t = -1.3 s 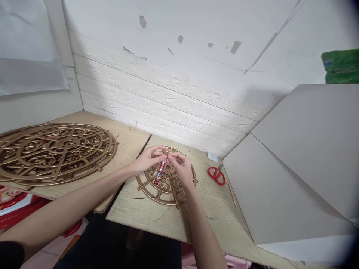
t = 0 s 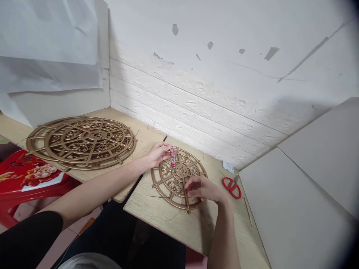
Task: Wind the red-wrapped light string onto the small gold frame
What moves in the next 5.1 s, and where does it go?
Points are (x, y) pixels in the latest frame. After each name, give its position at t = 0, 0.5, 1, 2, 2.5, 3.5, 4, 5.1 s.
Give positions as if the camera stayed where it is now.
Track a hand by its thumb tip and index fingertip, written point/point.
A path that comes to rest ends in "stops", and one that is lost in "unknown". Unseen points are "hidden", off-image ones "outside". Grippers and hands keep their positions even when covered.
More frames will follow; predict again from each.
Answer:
right hand: (188, 195)/(185, 190) (191, 198)/(188, 194) (192, 201)/(183, 196) (187, 199)/(182, 200) (201, 169)/(198, 167) (226, 165)/(229, 164) (183, 168)/(182, 167) (178, 168)/(178, 160)

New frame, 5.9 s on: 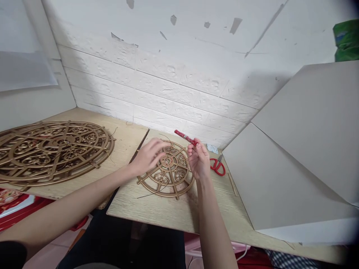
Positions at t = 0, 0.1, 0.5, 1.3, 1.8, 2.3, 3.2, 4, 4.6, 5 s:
red battery stick: (186, 137) (188, 137) (189, 137) (180, 141) (176, 143) (172, 144) (172, 144) (171, 144) stops
left hand: (164, 154)/(168, 147) (167, 172)/(178, 175) (172, 173)/(176, 176) (137, 123)/(137, 123) (163, 138)/(165, 136) (161, 140)/(164, 138) (162, 141)/(165, 139) stops
right hand: (197, 144)/(193, 140) (199, 144)/(197, 139) (200, 143)/(198, 139) (194, 148)/(191, 143) (188, 149)/(185, 145) (183, 151)/(180, 147) (183, 151)/(179, 147) (182, 152)/(178, 147) (180, 153)/(176, 149) (184, 148)/(180, 144)

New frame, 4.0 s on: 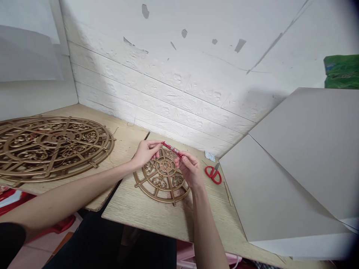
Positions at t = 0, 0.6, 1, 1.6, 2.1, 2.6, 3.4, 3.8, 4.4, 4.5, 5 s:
red battery stick: (173, 149) (171, 151) (170, 151) (171, 151) (170, 150) (174, 148) (169, 151) (169, 157) (166, 150) (166, 150) (165, 153)
left hand: (163, 145)/(165, 143) (162, 147)/(164, 146) (161, 147)/(164, 145) (162, 147)/(164, 147) (162, 146)/(164, 146) (161, 144)/(162, 143) (157, 144)/(163, 130) (165, 159)/(172, 156) (163, 153)/(170, 147) (163, 153)/(171, 147) (164, 155)/(167, 154)
right hand: (183, 158)/(179, 153) (181, 159)/(177, 154) (185, 154)/(181, 150) (180, 157)/(176, 152) (181, 158)/(177, 154) (185, 156)/(182, 152) (172, 158)/(169, 153) (173, 158)/(169, 151) (188, 153)/(187, 151) (186, 153)/(185, 151) (174, 157)/(176, 157)

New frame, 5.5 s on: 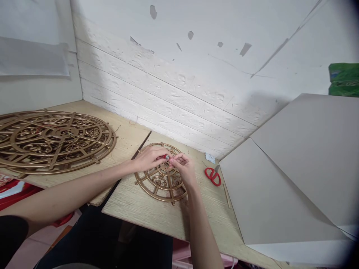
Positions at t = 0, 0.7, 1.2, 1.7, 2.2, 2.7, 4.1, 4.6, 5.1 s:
red battery stick: (165, 157) (164, 154) (163, 152) (160, 142) (158, 148) (163, 176) (165, 161) (166, 165) (166, 167)
left hand: (167, 159)/(172, 159) (166, 156)/(168, 156) (164, 156)/(165, 156) (161, 146)/(164, 141) (160, 151)/(157, 154) (160, 174)/(169, 180) (174, 166)/(167, 172) (174, 172)/(164, 177) (175, 173)/(162, 175)
right hand: (170, 160)/(173, 160) (171, 160)/(170, 159) (172, 159)/(171, 159) (176, 156)/(175, 157) (184, 153)/(183, 154) (188, 153)/(187, 154) (181, 153)/(182, 156) (190, 151)/(189, 159) (184, 151)/(177, 153)

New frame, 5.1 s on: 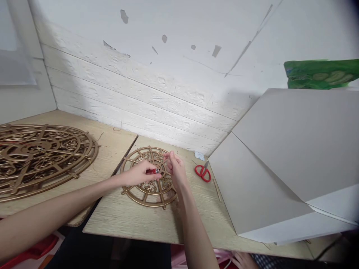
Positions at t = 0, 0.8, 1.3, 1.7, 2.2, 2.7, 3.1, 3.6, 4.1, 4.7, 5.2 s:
red battery stick: (153, 171) (154, 155) (155, 158) (150, 152) (167, 160) (163, 158) (147, 144) (154, 169) stops
left hand: (161, 177)/(149, 181) (153, 157)/(156, 155) (157, 161)/(158, 158) (146, 143)/(146, 140) (157, 163)/(157, 158) (159, 163)/(162, 162) (150, 146)/(152, 145) (160, 165)/(159, 160) (160, 164)/(162, 160) (157, 168)/(163, 152) (158, 167)/(162, 154)
right hand: (168, 152)/(163, 155) (163, 157)/(162, 156) (160, 159)/(160, 157) (165, 155)/(164, 154) (168, 153)/(169, 155) (166, 155)/(166, 156) (161, 156)/(161, 159) (164, 155)/(164, 156) (163, 156)/(163, 157) stops

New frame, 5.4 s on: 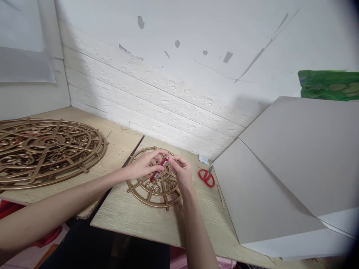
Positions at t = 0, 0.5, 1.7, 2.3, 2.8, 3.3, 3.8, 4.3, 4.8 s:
red battery stick: (160, 169) (158, 167) (155, 155) stops
left hand: (164, 168)/(169, 156) (164, 165)/(168, 157) (151, 150)/(150, 148) (152, 151)/(148, 148) (152, 152)/(147, 149) (154, 151)/(149, 149) (152, 149)/(147, 146) (153, 150)/(147, 148) (155, 149)/(149, 145)
right hand: (169, 159)/(169, 160) (172, 157)/(169, 157) (161, 162)/(160, 163) (160, 162)/(160, 160) (160, 163)/(158, 161) (160, 164)/(159, 160) (166, 160)/(165, 161) (162, 163)/(161, 161) (164, 161)/(164, 160)

